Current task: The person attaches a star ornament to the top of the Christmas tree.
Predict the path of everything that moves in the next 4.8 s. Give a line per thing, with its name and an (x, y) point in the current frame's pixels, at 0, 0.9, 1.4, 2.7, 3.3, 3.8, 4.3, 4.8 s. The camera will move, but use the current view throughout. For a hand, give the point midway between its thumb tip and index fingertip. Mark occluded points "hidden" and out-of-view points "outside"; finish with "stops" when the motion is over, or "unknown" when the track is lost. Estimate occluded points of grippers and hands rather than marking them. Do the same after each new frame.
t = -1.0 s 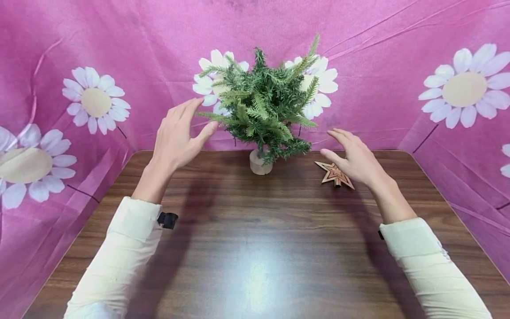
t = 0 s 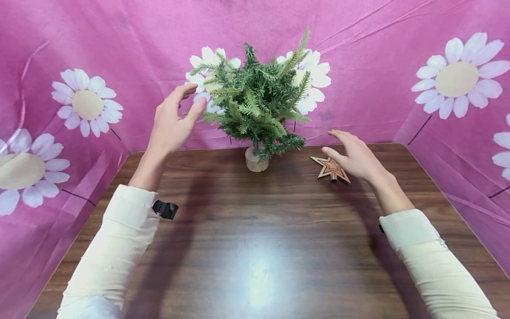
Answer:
gold star tree topper: (331, 167) (331, 167) (331, 167) (331, 167) (330, 163) (329, 164) (328, 159) (328, 143)
left hand: (204, 88) (219, 66) (232, 64) (251, 78) stops
right hand: (333, 139) (335, 146) (336, 149) (342, 164) (344, 168) (342, 167) (341, 162) (343, 149)

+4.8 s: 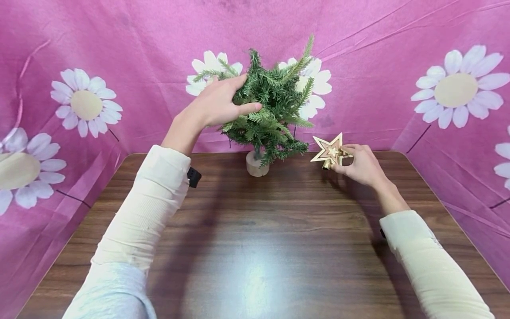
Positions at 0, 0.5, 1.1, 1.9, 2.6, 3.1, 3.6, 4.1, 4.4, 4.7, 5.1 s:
gold star tree topper: (331, 152) (331, 140) (335, 127) (339, 106) (341, 87) (337, 75) (330, 66) (327, 54) (322, 49) (323, 36) (321, 22)
right hand: (344, 157) (345, 146) (346, 133) (348, 114) (346, 95) (342, 85) (336, 78) (333, 66) (329, 61) (329, 51) (324, 35)

